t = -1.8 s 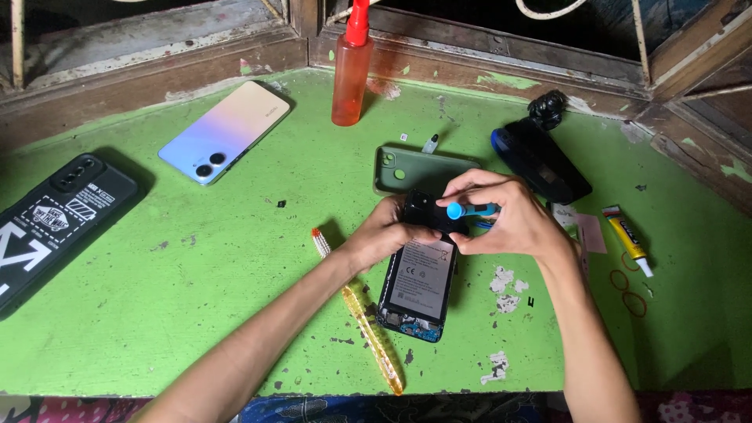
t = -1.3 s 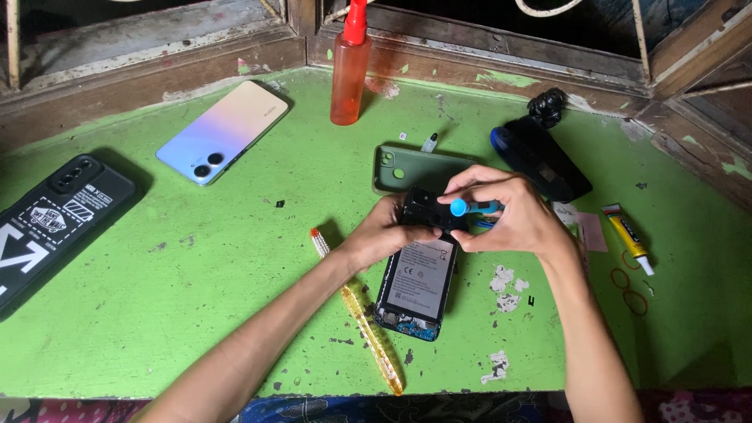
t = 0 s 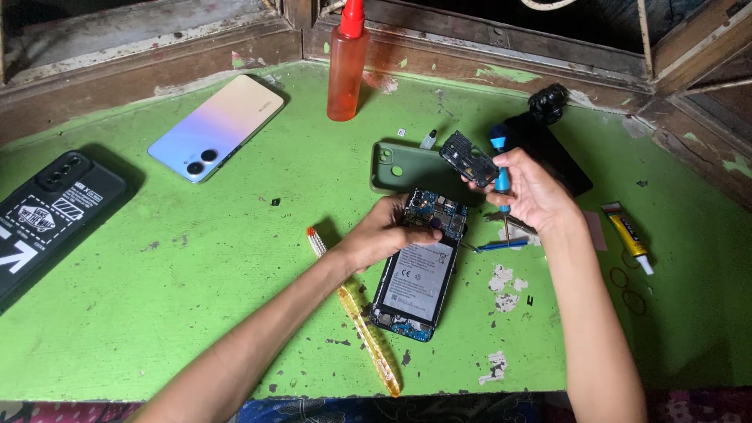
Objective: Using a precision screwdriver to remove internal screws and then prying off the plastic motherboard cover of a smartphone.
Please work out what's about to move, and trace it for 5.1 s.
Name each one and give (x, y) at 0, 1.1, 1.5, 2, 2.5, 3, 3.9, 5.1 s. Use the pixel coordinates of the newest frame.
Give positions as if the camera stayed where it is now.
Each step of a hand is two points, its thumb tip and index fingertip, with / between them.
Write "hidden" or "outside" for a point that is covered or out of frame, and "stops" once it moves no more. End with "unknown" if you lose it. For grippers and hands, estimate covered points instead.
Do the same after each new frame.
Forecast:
opened smartphone with exposed battery: (419, 266) (416, 268) (423, 265) (425, 266) (413, 286) (410, 288) (414, 277) (421, 273)
black plastic motherboard cover: (469, 159) (450, 170) (474, 158) (495, 156) (489, 153) (485, 149) (480, 168) (483, 171)
blue precision screwdriver: (502, 184) (483, 162) (515, 151) (536, 154) (534, 150) (529, 152) (508, 163) (519, 158)
left hand: (434, 242)/(439, 214) (429, 241)/(436, 222) (443, 248)/(451, 225) (442, 257)/(451, 233) (434, 267)/(444, 243) (433, 270)/(444, 244) (444, 264)/(456, 231) (451, 264)/(468, 229)
right hand: (492, 159)/(490, 165) (459, 164)/(462, 169) (485, 155)/(487, 153) (506, 150)/(509, 146) (499, 147)/(505, 137) (497, 146)/(502, 139) (495, 164)/(495, 165) (476, 173)/(487, 161)

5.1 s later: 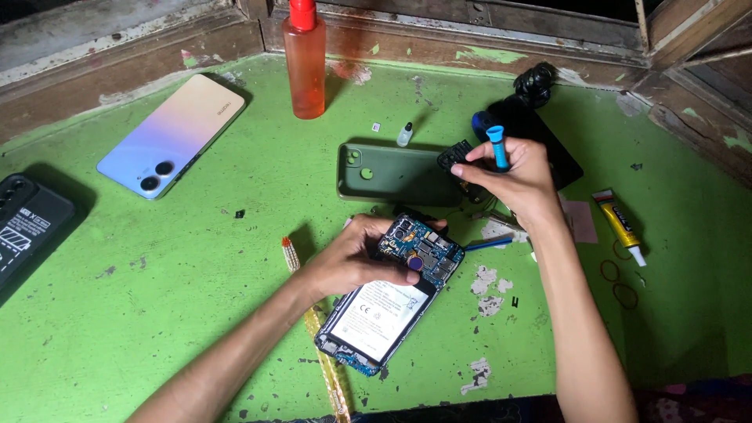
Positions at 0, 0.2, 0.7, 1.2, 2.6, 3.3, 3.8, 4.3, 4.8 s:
opened smartphone with exposed battery: (389, 294) (392, 296) (389, 299) (393, 292) (372, 246) (375, 250) (374, 247) stops
black plastic motherboard cover: (462, 168) (463, 173) (477, 166) (470, 164) (470, 164) (476, 157) (489, 133) (482, 146) (466, 161)
blue precision screwdriver: (501, 153) (502, 153) (506, 153) (518, 160) (511, 161) (496, 168) (552, 152) (556, 154) (544, 157)
left hand: (421, 283)/(439, 243) (423, 288)/(442, 249) (419, 298)/(439, 259) (421, 291)/(443, 240) (388, 215)/(385, 206) (393, 223)/(393, 209) (389, 218)/(390, 199) (386, 209)/(385, 189) (387, 210)/(385, 195)
right hand: (454, 170)/(466, 157) (453, 172)/(472, 159) (474, 164)/(482, 155) (478, 172)/(479, 175) (482, 177)/(492, 164) (481, 179)/(489, 177) (514, 147)/(516, 144) (517, 161)/(517, 151) (506, 167)/(505, 157)

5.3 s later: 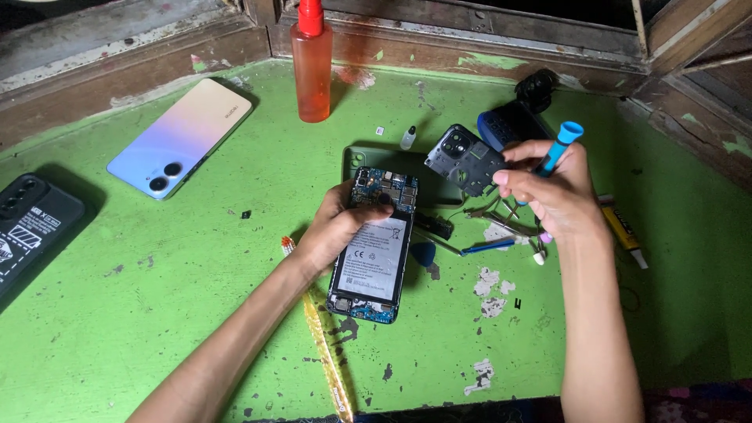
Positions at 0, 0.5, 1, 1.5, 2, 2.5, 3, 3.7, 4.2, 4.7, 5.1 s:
black plastic motherboard cover: (465, 160) (468, 160) (456, 165) (480, 238) (438, 255) (437, 258) (438, 256) (439, 256) (440, 256) (438, 257) (459, 240)
blue precision screwdriver: (550, 159) (552, 159) (540, 157) (470, 182) (437, 210) (439, 208) (441, 206) (443, 205) (444, 204) (442, 205) (476, 183)
left hand: (388, 211)/(385, 197) (392, 211)/(389, 198) (382, 202)/(389, 199) (382, 197)/(391, 192) (365, 187)/(380, 189) (384, 199)/(399, 195) (390, 202)/(406, 201) (393, 202)/(407, 199) (395, 206)/(407, 203) (379, 205)/(387, 206) (383, 199)/(392, 202)
right hand: (498, 179)/(501, 160) (499, 180)/(506, 155) (485, 176)/(486, 139) (442, 192)/(448, 202) (396, 216)/(392, 204) (396, 220)/(393, 204) (397, 216)/(395, 203) (396, 218)/(397, 203) (398, 219)/(399, 205) (397, 218)/(399, 207) (422, 202)/(423, 186)

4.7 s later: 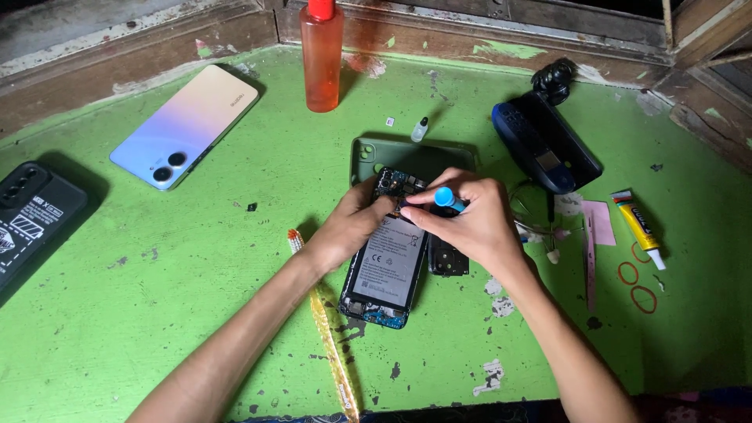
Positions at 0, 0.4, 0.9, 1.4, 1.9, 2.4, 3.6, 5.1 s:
black plastic motherboard cover: (448, 255) (470, 238) (457, 253) (450, 256) (454, 258) (441, 266) (459, 270) (464, 267)
blue precision screwdriver: (452, 201) (489, 178) (461, 199) (451, 203) (455, 203) (437, 216) (448, 216) (454, 217)
left hand: (387, 199)/(395, 200) (391, 194)/(401, 196) (395, 193)/(402, 195) (376, 194)/(380, 179) (379, 194)/(387, 179) (392, 192)/(412, 190) (397, 200)/(406, 194) (405, 205)/(414, 191)
right hand: (406, 213)/(408, 202) (432, 197)/(433, 180) (417, 213)/(410, 198) (407, 219)/(406, 199) (413, 210)/(408, 194) (404, 215)/(419, 211) (411, 219)/(406, 203) (418, 216)/(422, 217)

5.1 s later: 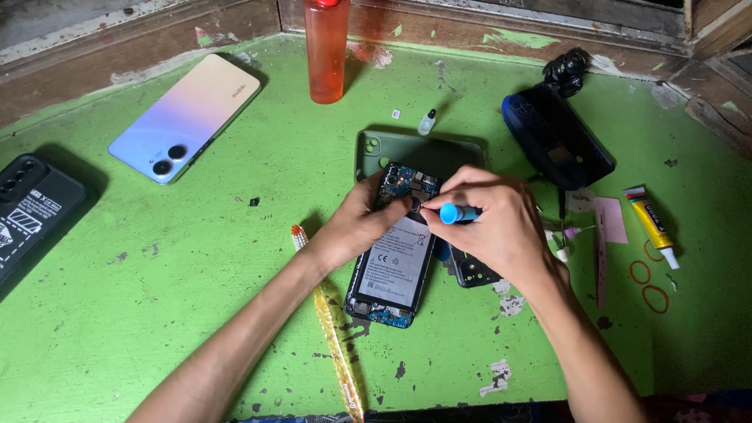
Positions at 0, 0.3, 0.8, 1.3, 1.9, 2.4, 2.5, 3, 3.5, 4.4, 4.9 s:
black plastic motherboard cover: (472, 266) (471, 267) (469, 267) (466, 263) (488, 229) (456, 164) (453, 181) (470, 243) (466, 245) (458, 187) (454, 160)
blue precision screwdriver: (462, 214) (460, 215) (458, 215) (454, 224) (499, 171) (504, 163) (501, 166) (480, 199) (465, 206) (464, 208) (516, 166)
left hand: (411, 201)/(420, 187) (410, 198)/(417, 188) (403, 200)/(409, 189) (403, 199)/(411, 189) (398, 201)/(402, 189) (407, 196)/(411, 188) (406, 197)/(409, 189) (409, 197)/(413, 187) (409, 197)/(414, 191) (410, 194)/(419, 183) (399, 191)/(405, 179)
right hand: (425, 212)/(429, 213) (423, 212)/(426, 215) (422, 211)/(425, 217) (425, 211)/(419, 215) (459, 172)/(453, 182) (472, 164)/(469, 134) (472, 171)/(466, 146) (427, 207)/(425, 190) (422, 203)/(417, 200) (426, 203)/(420, 204) (477, 155)/(474, 128)

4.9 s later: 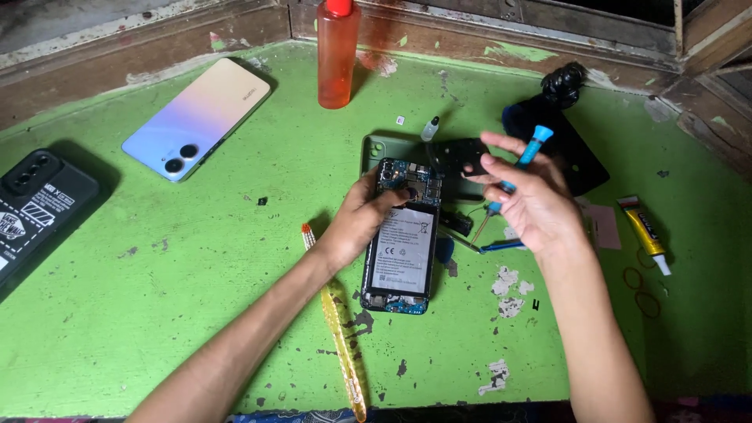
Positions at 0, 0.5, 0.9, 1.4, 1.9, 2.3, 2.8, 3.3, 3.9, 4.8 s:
black plastic motherboard cover: (457, 165) (421, 173) (418, 184) stops
blue precision screwdriver: (517, 172) (493, 184) (491, 178) (478, 190) (477, 192) (478, 193) (482, 191) (486, 190) (486, 183) (477, 190)
left hand: (405, 194)/(410, 182) (412, 198)/(416, 183) (416, 202)/(422, 185) (415, 200)/(421, 182) (410, 201)/(416, 182) (410, 200)/(408, 166) (408, 193)/(409, 170) (414, 192)/(420, 183) (418, 193)/(423, 186) (417, 182)/(423, 192)
right hand: (480, 161)/(477, 135) (445, 186)/(452, 159) (438, 194)/(449, 166) (429, 211)/(433, 183) (427, 216)/(431, 189) (427, 218)/(432, 189) (429, 215)/(431, 185) (429, 215)/(436, 196) (430, 215)/(435, 176) (427, 216)/(437, 164)

